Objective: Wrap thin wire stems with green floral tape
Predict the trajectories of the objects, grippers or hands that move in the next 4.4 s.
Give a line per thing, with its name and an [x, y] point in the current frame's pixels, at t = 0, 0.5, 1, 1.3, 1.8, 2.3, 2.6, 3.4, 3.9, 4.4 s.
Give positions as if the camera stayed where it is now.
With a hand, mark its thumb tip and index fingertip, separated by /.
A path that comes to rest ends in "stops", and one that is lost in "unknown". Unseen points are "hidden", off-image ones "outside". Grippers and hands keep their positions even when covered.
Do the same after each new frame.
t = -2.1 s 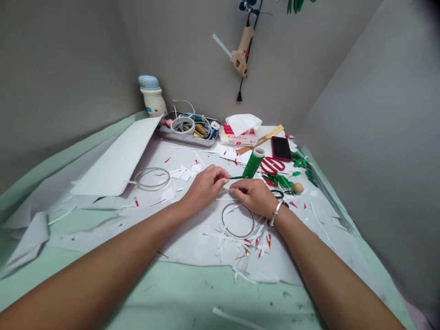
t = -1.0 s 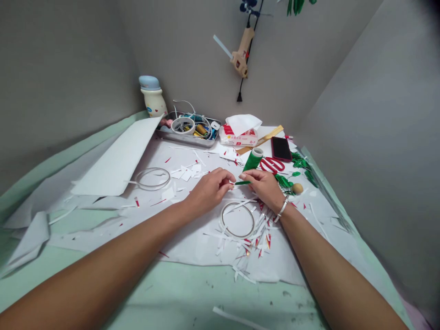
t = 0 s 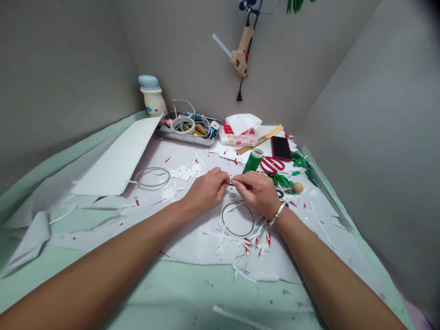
green-wrapped wire stem: [231, 182] [237, 178] [238, 191] [242, 189] [231, 186] [239, 183] [232, 179] [233, 176] [242, 190] [229, 181]
left hand: [224, 186]/[229, 186] [227, 180]/[230, 182] [227, 189]/[231, 192] [230, 187]/[236, 190] [225, 186]/[228, 188] [227, 183]/[232, 185] [222, 181]/[226, 183] [223, 178]/[227, 180] [232, 189]/[237, 190] [223, 181]/[226, 183]
right hand: [235, 184]/[230, 184] [237, 187]/[234, 190] [239, 180]/[234, 182] [239, 183]/[236, 186] [235, 186]/[230, 188] [234, 189]/[233, 194] [230, 196]/[227, 198] [230, 194]/[226, 196] [242, 177]/[240, 180] [232, 189]/[227, 190]

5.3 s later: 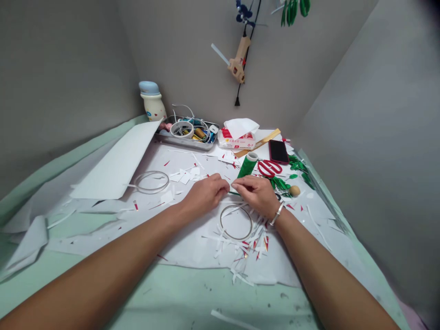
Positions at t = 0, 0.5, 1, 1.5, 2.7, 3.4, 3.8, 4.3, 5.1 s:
green-wrapped wire stem: [234, 193] [232, 180] [238, 193] [240, 187] [235, 181] [242, 194] [230, 180] [243, 190] [242, 193]
left hand: [224, 191]/[229, 193] [224, 182]/[226, 182] [226, 193]/[231, 194] [227, 189]/[233, 189] [226, 184]/[229, 183] [229, 192]/[235, 194] [221, 183]/[224, 184] [231, 190]/[234, 191] [230, 192]/[234, 193]
right hand: [235, 187]/[231, 188] [229, 193]/[225, 194] [238, 182]/[234, 184] [237, 185]/[233, 186] [232, 193]/[228, 196] [239, 182]/[236, 184] [229, 194]/[225, 196] [238, 183]/[235, 185] [240, 181]/[236, 182]

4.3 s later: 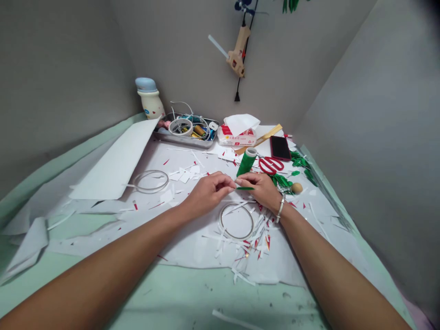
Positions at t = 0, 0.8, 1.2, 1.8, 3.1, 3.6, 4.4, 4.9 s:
green-wrapped wire stem: [243, 189] [243, 192] [231, 178] [241, 184] [228, 188] [241, 187] [242, 192] [228, 185]
left hand: [231, 189]/[235, 191] [230, 191]/[234, 193] [221, 181]/[224, 181] [229, 187]/[232, 187] [222, 189]/[226, 190] [229, 189]/[233, 189] [230, 191]/[234, 192] [220, 186]/[224, 187]
right hand: [238, 182]/[235, 184] [240, 180]/[237, 181] [228, 195]/[225, 197] [236, 185]/[232, 186] [232, 189]/[227, 190] [238, 181]/[236, 183] [240, 179]/[237, 181] [232, 191]/[228, 192]

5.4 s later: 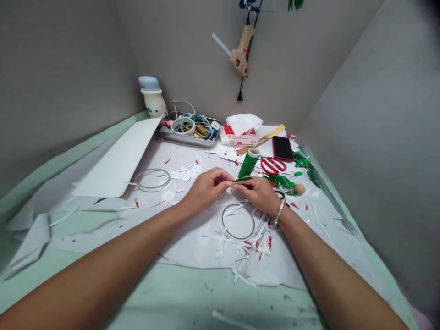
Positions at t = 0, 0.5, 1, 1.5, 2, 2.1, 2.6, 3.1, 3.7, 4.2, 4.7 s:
green-wrapped wire stem: [240, 181] [237, 192] [236, 176] [240, 190] [233, 175] [232, 180] [242, 186] [233, 176] [233, 180] [231, 184] [239, 193]
left hand: [230, 184]/[232, 183] [225, 190]/[231, 192] [227, 180]/[229, 179] [228, 190]/[233, 191] [224, 180]/[225, 179] [221, 182]/[224, 182] [230, 188]/[234, 187] [222, 179]/[224, 178] [223, 183]/[229, 178] [222, 184]/[227, 186] [227, 192]/[232, 193]
right hand: [236, 187]/[232, 189] [238, 184]/[234, 186] [232, 193]/[227, 194] [243, 178]/[240, 180] [230, 195]/[226, 197] [231, 193]/[227, 195] [242, 180]/[238, 182] [229, 194]/[227, 195] [233, 191]/[230, 192] [236, 186]/[233, 187] [239, 182]/[236, 184]

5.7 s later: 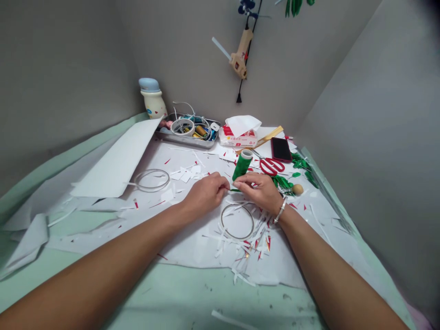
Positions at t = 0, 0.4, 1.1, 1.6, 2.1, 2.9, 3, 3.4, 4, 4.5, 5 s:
green-wrapped wire stem: [234, 190] [236, 180] [243, 194] [230, 180] [242, 184] [240, 197] [245, 196] [231, 175] [241, 181] [229, 188] [234, 174]
left hand: [224, 190]/[229, 192] [229, 183]/[231, 183] [232, 193]/[236, 194] [220, 182]/[223, 183] [233, 188]/[235, 188] [229, 195]/[234, 198] [232, 195]/[237, 196] [221, 179]/[222, 180] [231, 185]/[232, 186] [223, 189]/[227, 191] [226, 179]/[227, 180]
right hand: [236, 185]/[234, 187] [235, 188]/[232, 190] [239, 183]/[236, 185] [230, 197]/[227, 198] [238, 184]/[233, 185] [238, 182]/[235, 183] [240, 179]/[237, 182] [229, 198]/[225, 199] [236, 184]/[232, 185] [232, 190]/[228, 191] [233, 190]/[229, 191]

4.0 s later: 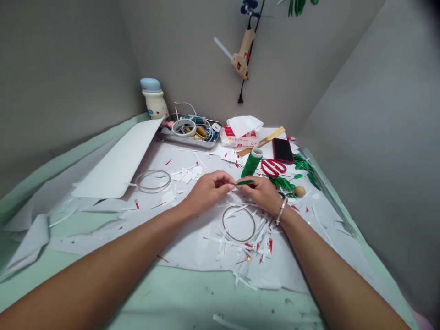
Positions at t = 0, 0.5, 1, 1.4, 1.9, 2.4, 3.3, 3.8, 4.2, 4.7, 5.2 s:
green-wrapped wire stem: [243, 183] [231, 190] [236, 176] [239, 194] [236, 178] [247, 197] [246, 190] [231, 188] [246, 189] [231, 189] [242, 183]
left hand: [233, 187]/[234, 188] [224, 191]/[228, 192] [228, 181]/[229, 181] [228, 193]/[232, 195] [226, 182]/[228, 182] [235, 196]/[239, 198] [234, 191]/[236, 192] [224, 187]/[228, 189] [234, 191]/[236, 192] [224, 187]/[228, 190] [231, 186]/[233, 185]
right hand: [238, 186]/[234, 187] [234, 192]/[230, 193] [235, 191]/[230, 193] [240, 185]/[236, 187] [232, 197]/[228, 200] [244, 181]/[241, 183] [243, 182]/[240, 183] [234, 193]/[230, 193] [242, 183]/[238, 185] [235, 191]/[231, 192] [238, 189]/[233, 190]

